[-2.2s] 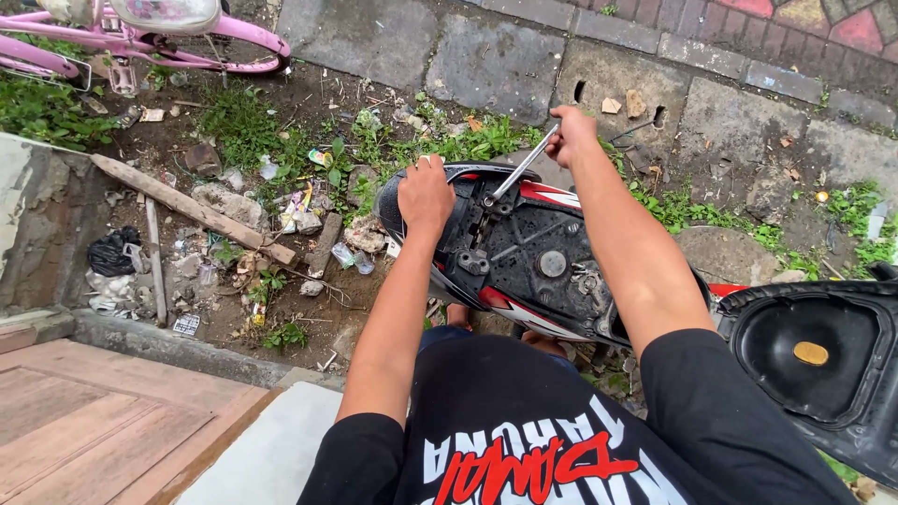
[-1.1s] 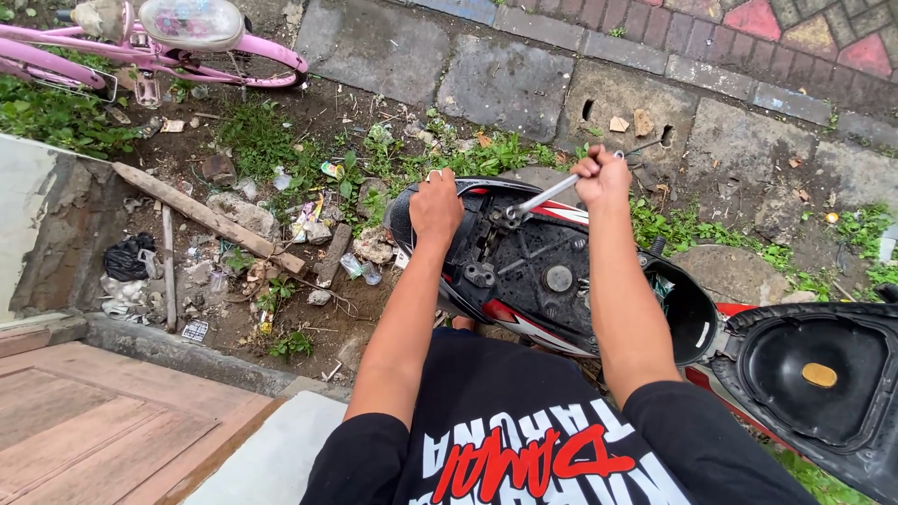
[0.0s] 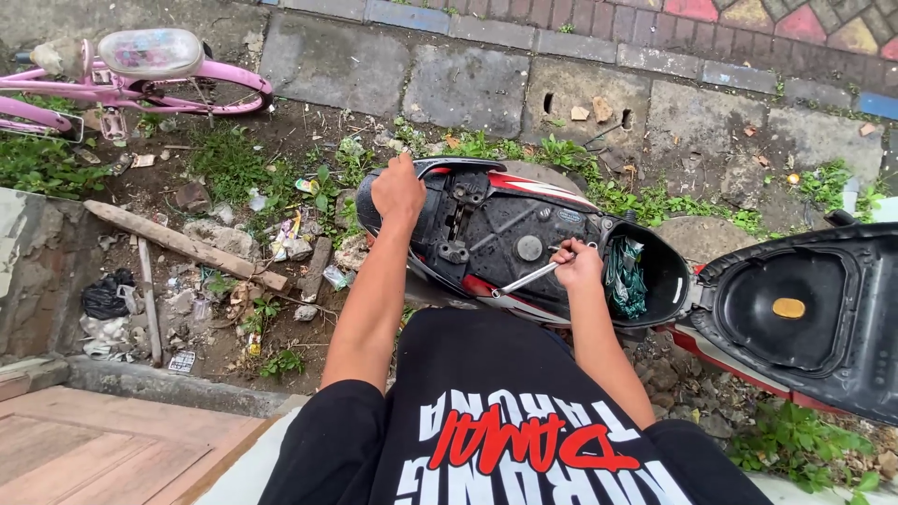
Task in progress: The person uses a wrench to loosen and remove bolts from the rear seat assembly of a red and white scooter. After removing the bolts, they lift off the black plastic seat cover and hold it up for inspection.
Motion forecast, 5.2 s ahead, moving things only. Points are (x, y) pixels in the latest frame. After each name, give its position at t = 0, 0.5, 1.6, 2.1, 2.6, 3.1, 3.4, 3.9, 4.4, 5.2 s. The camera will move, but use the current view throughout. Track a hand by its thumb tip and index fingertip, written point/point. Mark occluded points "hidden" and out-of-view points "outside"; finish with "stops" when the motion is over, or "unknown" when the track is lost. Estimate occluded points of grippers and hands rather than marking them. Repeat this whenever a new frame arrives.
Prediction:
silver ring wrench: (542, 272) (540, 257) (513, 233) (507, 241) (477, 239) (469, 229) (470, 232) (475, 232) (486, 230) (484, 224)
right hand: (571, 239)/(577, 243) (573, 228)/(571, 234) (541, 252)/(514, 253) (502, 280)/(499, 256) (480, 253)/(473, 266) (472, 247)/(464, 260) (472, 249)/(465, 260) (480, 248)/(473, 262) (495, 245)/(490, 257) (498, 243)/(496, 256)

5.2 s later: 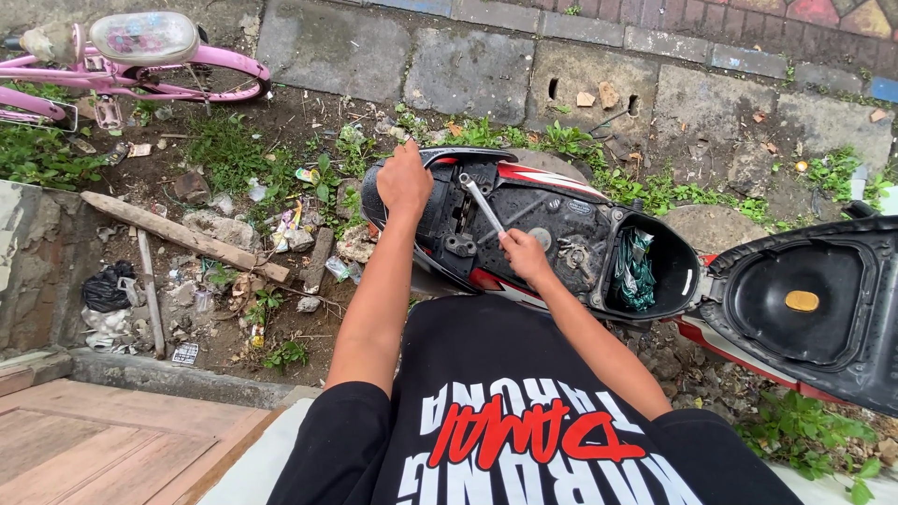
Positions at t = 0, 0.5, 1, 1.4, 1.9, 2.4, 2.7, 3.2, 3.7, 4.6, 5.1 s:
silver ring wrench: (488, 213) (479, 225) (477, 224) (470, 230) (475, 227) (480, 225) (500, 212) (488, 220) (481, 222) (503, 208) (547, 200)
left hand: (427, 172)/(411, 155) (426, 172)/(411, 155) (427, 171)/(412, 156) (426, 169)/(410, 154) (426, 169)/(410, 154) (434, 165)/(412, 155) (439, 156)/(408, 149) (433, 148)/(411, 157) (425, 144)/(412, 155) stops
right hand: (502, 233)/(500, 246) (492, 249)/(486, 259) (484, 248)/(476, 257) (473, 249)/(464, 256) (477, 247)/(469, 252) (485, 247)/(477, 255) (521, 227)/(518, 230) (507, 240)/(503, 244) (488, 249)/(481, 256) (533, 222)/(526, 222) (553, 217)/(544, 217)

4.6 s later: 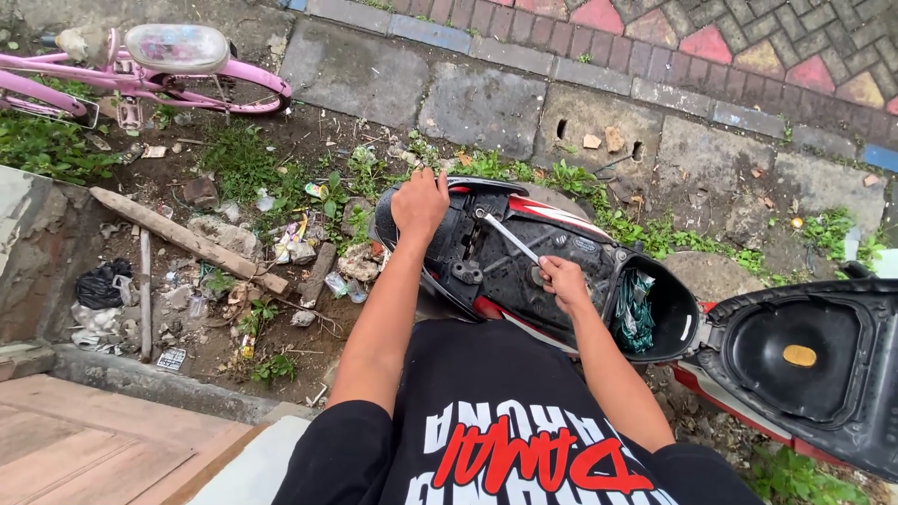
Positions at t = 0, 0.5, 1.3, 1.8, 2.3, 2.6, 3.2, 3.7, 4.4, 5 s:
silver ring wrench: (514, 241) (557, 237) (506, 269) (496, 249) (495, 251) (518, 232) (521, 241) (497, 247) (512, 237) (533, 235)
right hand: (541, 257)/(534, 256) (562, 254)/(553, 254) (516, 301)/(510, 298) (510, 276)/(504, 288) (508, 274)/(500, 287) (543, 239)/(546, 250) (533, 268)/(528, 284) (508, 271)/(505, 289) (529, 251)/(537, 263) (533, 257)/(533, 277)

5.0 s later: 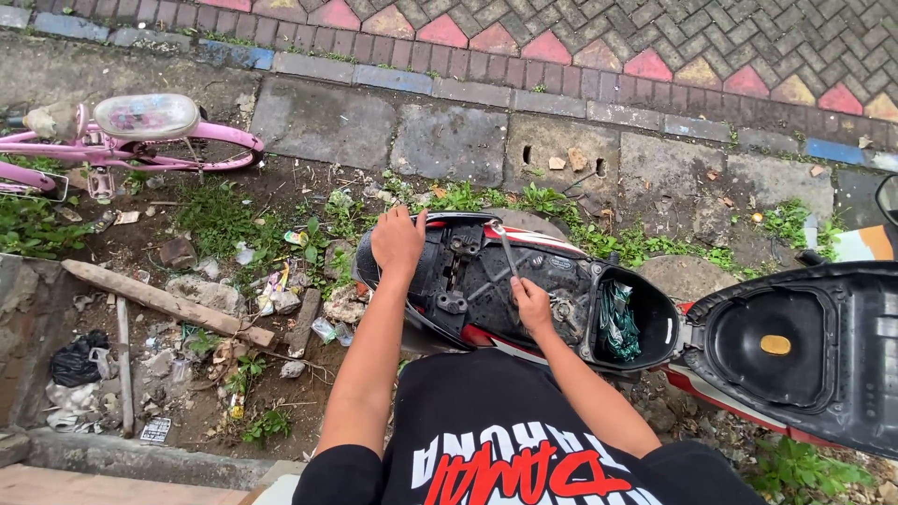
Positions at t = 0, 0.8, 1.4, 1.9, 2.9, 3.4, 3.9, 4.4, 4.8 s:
silver ring wrench: (509, 258) (521, 272) (514, 271) (516, 273) (511, 272) (510, 278) (509, 273) (489, 279) (481, 276)
left hand: (426, 212)/(404, 218) (455, 244)/(454, 244) (455, 245)/(454, 243) (455, 247)/(452, 239) (454, 247)/(452, 241) (457, 247)/(453, 243) (451, 244)/(453, 240) (455, 248)/(451, 240) (443, 247)/(453, 240)
right hand: (513, 279)/(515, 298) (522, 294)/(523, 313) (516, 292)/(520, 311) (518, 294)/(521, 314) (513, 295)/(517, 313) (512, 301)/(516, 319) (512, 298)/(515, 316) (501, 302)/(500, 311) (494, 300)/(495, 305)

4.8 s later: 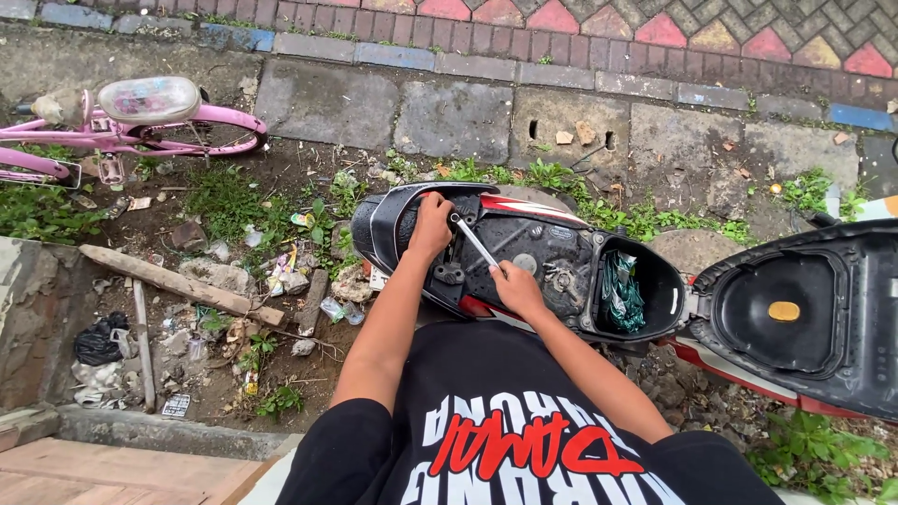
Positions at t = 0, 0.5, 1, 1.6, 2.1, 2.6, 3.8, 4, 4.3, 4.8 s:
silver ring wrench: (478, 245) (478, 243) (491, 229) (524, 233) (510, 237) stops
right hand: (492, 269)/(493, 275) (490, 265)/(490, 275) (510, 238)/(513, 250) (531, 252)/(527, 268) (519, 261)/(515, 276) stops

